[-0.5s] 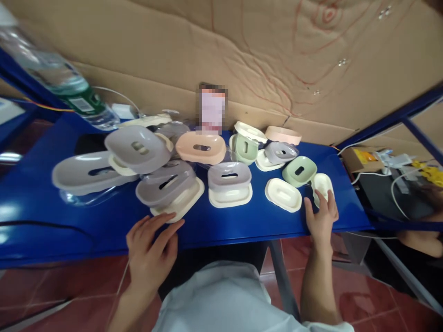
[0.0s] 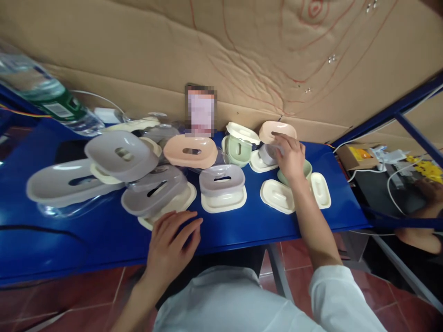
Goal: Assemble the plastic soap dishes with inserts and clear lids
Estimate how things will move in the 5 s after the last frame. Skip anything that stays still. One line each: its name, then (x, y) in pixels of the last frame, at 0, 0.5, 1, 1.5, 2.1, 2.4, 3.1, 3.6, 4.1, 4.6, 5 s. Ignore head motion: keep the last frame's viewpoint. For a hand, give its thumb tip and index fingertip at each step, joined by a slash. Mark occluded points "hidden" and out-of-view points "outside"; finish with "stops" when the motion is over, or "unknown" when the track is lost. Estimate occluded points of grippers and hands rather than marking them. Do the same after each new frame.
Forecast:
gray slotted insert: (222, 178) (217, 179) (220, 191) (221, 202) (228, 197) (230, 194) (232, 205) (227, 207) (227, 206) (229, 207) (224, 205)
cream soap dish base: (224, 201) (212, 202) (226, 218) (228, 227) hidden hidden hidden hidden hidden hidden hidden
left hand: (193, 227)/(202, 225) (202, 230)/(207, 221) (206, 227)/(207, 217) (205, 226)/(213, 208) (209, 214)/(216, 201) (216, 211)/(216, 195) (216, 217)/(226, 203) (212, 231)/(216, 211) (211, 228)/(213, 211) stops
right hand: (277, 144)/(275, 133) (211, 214)/(205, 210) (225, 209)/(217, 202) (225, 240)/(217, 218) (244, 214)/(230, 208) (238, 191)/(230, 185) (230, 195)/(222, 183) (230, 196)/(223, 192) (231, 194)/(224, 192) (230, 194)/(223, 193) (232, 191)/(220, 186)

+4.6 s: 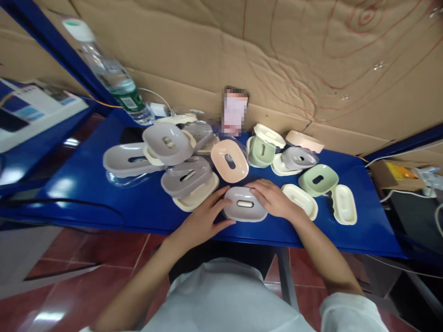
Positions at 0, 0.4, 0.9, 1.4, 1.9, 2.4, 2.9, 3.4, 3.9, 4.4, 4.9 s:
gray slotted insert: (244, 204) (238, 200) (236, 199) (238, 200) (242, 212) (235, 209) (229, 201) (224, 201) (229, 202) (236, 201) (236, 198)
clear plastic lid: hidden hidden hidden hidden hidden hidden hidden hidden hidden (231, 154) (253, 154)
peach slotted insert: (230, 160) (230, 160) (230, 160) (230, 160) (230, 160) (230, 160) (230, 160) (230, 160) (230, 160) (216, 154) (220, 161)
left hand: (230, 220)/(231, 205) (228, 219)/(229, 205) (228, 218)/(230, 205) (227, 217)/(231, 206) (225, 223)/(226, 218) (227, 224)/(226, 217) (229, 222)/(226, 215) (228, 222)/(226, 216) (229, 221)/(226, 215) (230, 220)/(227, 214) (228, 217)/(228, 200)
right hand: (249, 191)/(242, 189) (251, 188)/(241, 182) (256, 186)/(239, 179) (260, 183)/(247, 179) (278, 170)/(268, 165) (242, 154)/(244, 154) (238, 161)/(234, 146) (241, 169)/(235, 148) (238, 167)/(235, 155) (223, 174)/(230, 140) (256, 178)/(260, 150)

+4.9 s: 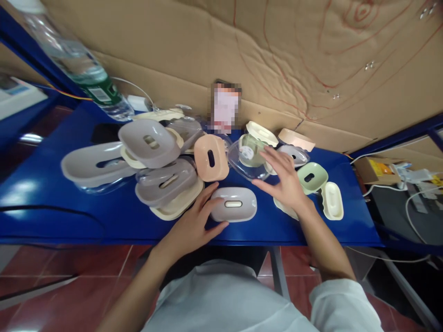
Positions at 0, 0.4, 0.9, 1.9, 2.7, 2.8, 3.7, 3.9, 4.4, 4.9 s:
gray slotted insert: (233, 204) (237, 212) (239, 223) (240, 223) (345, 188) (344, 188) (350, 187) stops
clear plastic lid: (251, 157) (236, 206) (238, 220) (239, 220) (346, 185) (346, 185) (351, 184) stops
cream soap dish base: (284, 206) (284, 206) (284, 206) (284, 206) (284, 206) (284, 206) (252, 207) (243, 208) (227, 217) hidden
green slotted insert: (311, 177) (311, 177) (311, 177) (311, 177) (311, 177) (311, 177) (311, 177) (309, 177) (244, 206) (239, 209)
left hand: (224, 222)/(224, 204) (229, 232)/(222, 188) (229, 242)/(227, 211) (228, 241)/(232, 212) (225, 227)/(230, 214) (226, 227)/(230, 214) (228, 227)/(239, 212) (228, 226)/(234, 214) (223, 222)/(230, 198) (225, 223)/(224, 218)
right hand: (252, 181)/(257, 152) (257, 228)/(247, 212) (246, 241)/(239, 223) (249, 243)/(243, 223) (340, 196)/(355, 186) (341, 194)/(356, 185) (277, 215)/(276, 197) (296, 189)/(300, 176) (266, 229)/(251, 222) (261, 218)/(258, 200)

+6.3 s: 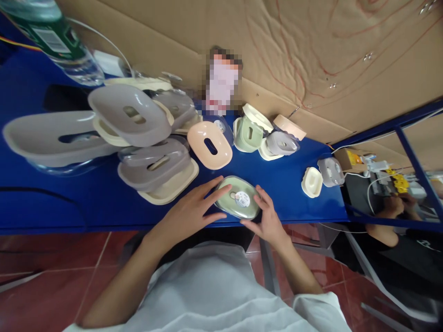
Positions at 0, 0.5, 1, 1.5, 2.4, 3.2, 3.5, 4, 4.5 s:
cream soap dish base: (311, 182) (311, 182) (311, 182) (311, 182) (232, 193) (229, 206) (228, 212) hidden hidden
green slotted insert: (236, 198) (235, 197) (261, 191) (300, 164) (306, 153) stops
clear plastic lid: (237, 196) (236, 195) (262, 189) (301, 163) (307, 152) stops
green slotted insert: (248, 135) (248, 135) (248, 135) (248, 135) (248, 135) (241, 187) (241, 199) (235, 201) (231, 197)
left hand: (223, 213)/(230, 187) (222, 210)/(228, 187) (223, 211)/(227, 184) (221, 208)/(225, 192) (221, 208)/(226, 200) (219, 207)/(230, 186) (221, 210)/(230, 191) (219, 209)/(226, 198) (220, 210)/(222, 202)
right hand: (241, 221)/(254, 197) (243, 219)/(243, 199) (263, 210)/(271, 191) (292, 173)/(310, 162) (251, 161)/(248, 146) (244, 214)/(247, 207) (242, 226)/(241, 212) (236, 227)/(232, 211) (245, 146)/(238, 140)

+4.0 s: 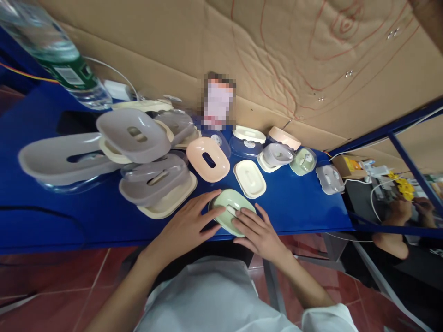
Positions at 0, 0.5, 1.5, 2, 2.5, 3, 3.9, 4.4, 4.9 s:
green slotted insert: (233, 212) (230, 207) (232, 206) (231, 209) (228, 211) (276, 212) (312, 187) stops
clear plastic lid: (218, 142) (218, 142) (208, 134) (249, 219) (228, 208) (276, 209) (314, 186) stops
cream soap dish base: (250, 179) (250, 179) (250, 179) (250, 179) (250, 179) (250, 179) (224, 207) (222, 198) (224, 207)
peach slotted insert: (208, 160) (208, 160) (208, 160) (208, 160) (208, 160) (208, 160) (208, 160) (238, 166) (222, 186)
left hand: (218, 221)/(224, 209) (218, 221)/(221, 214) (218, 221)/(223, 212) (219, 223)/(222, 193) (218, 224)/(220, 187) (218, 220)/(224, 195) (220, 221)/(217, 216) (218, 214)/(216, 205) (217, 208)/(223, 192)
right hand: (235, 239)/(231, 222) (241, 157)/(234, 152) (200, 145)/(211, 131) (241, 228)/(243, 210) (223, 227)/(218, 211) (274, 224)/(275, 208) (246, 173)/(242, 159) (238, 187)/(237, 175) (227, 209)/(223, 190)

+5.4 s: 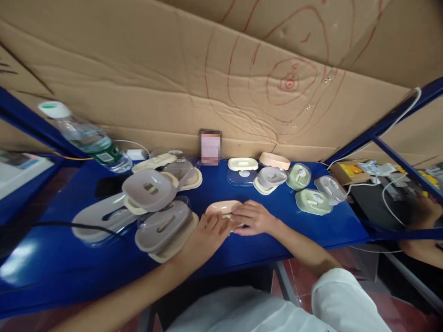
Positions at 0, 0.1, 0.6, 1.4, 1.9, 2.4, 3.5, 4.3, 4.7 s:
peach slotted insert: (224, 212) (226, 215) (224, 210) (222, 203) (228, 209) (227, 211) (254, 194) (292, 212) (292, 212)
clear plastic lid: (242, 176) (242, 176) (242, 176) (225, 203) (230, 208) (229, 210) (255, 192) (294, 210) (294, 210)
left hand: (220, 229)/(227, 221) (221, 228)/(229, 221) (216, 224)/(227, 214) (218, 218)/(219, 192) (221, 222)/(222, 200) (222, 222)/(220, 198) (220, 226)/(227, 204) (221, 227)/(226, 211) (207, 240)/(212, 235)
right hand: (235, 226)/(229, 216) (242, 210)/(234, 202) (241, 194)/(239, 181) (236, 217)/(226, 213) (235, 228)/(223, 226) (232, 229)/(219, 214) (238, 213)/(242, 192) (243, 213)/(245, 197) (235, 214)/(234, 207)

